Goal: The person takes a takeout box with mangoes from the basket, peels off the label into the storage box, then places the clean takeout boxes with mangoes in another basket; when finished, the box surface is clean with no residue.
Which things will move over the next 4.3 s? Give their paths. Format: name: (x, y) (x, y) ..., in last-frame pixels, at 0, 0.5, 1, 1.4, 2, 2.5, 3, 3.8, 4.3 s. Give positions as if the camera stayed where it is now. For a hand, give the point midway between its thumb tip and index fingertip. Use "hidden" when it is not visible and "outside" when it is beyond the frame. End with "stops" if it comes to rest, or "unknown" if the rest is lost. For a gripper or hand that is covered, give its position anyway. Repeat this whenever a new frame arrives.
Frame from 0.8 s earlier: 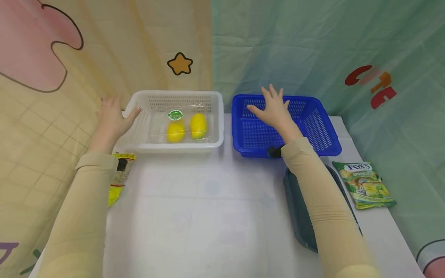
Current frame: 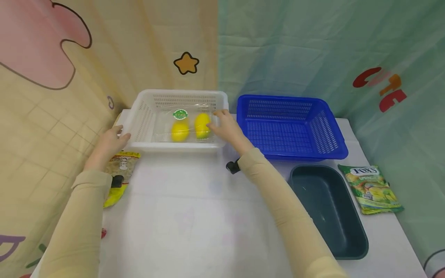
clear plastic takeout box with two mangoes: (189, 124) (189, 124) (186, 125) (181, 119) (209, 151) (220, 192) (225, 189) stops
round green and white label sticker: (180, 114) (181, 115) (177, 113) (175, 105) (200, 137) (212, 180) (220, 177) stops
left hand: (122, 128) (121, 131) (121, 133) (120, 133) (119, 132) (119, 131) (119, 132) (141, 148) (191, 183)
right hand: (208, 118) (203, 123) (203, 126) (208, 118) (247, 147) (255, 190) stops

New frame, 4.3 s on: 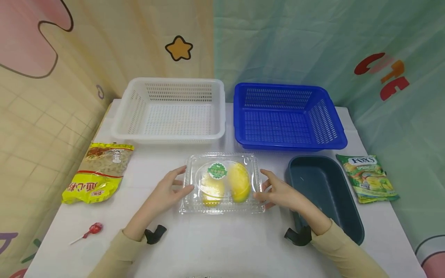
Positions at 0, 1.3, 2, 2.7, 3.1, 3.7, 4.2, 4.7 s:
round green and white label sticker: (216, 171) (216, 171) (216, 170) (216, 170) (217, 171) (298, 171) (305, 187) (305, 186)
right hand: (256, 183) (253, 164) (213, 172) (214, 172) (215, 166) (303, 170) (311, 185) (330, 158)

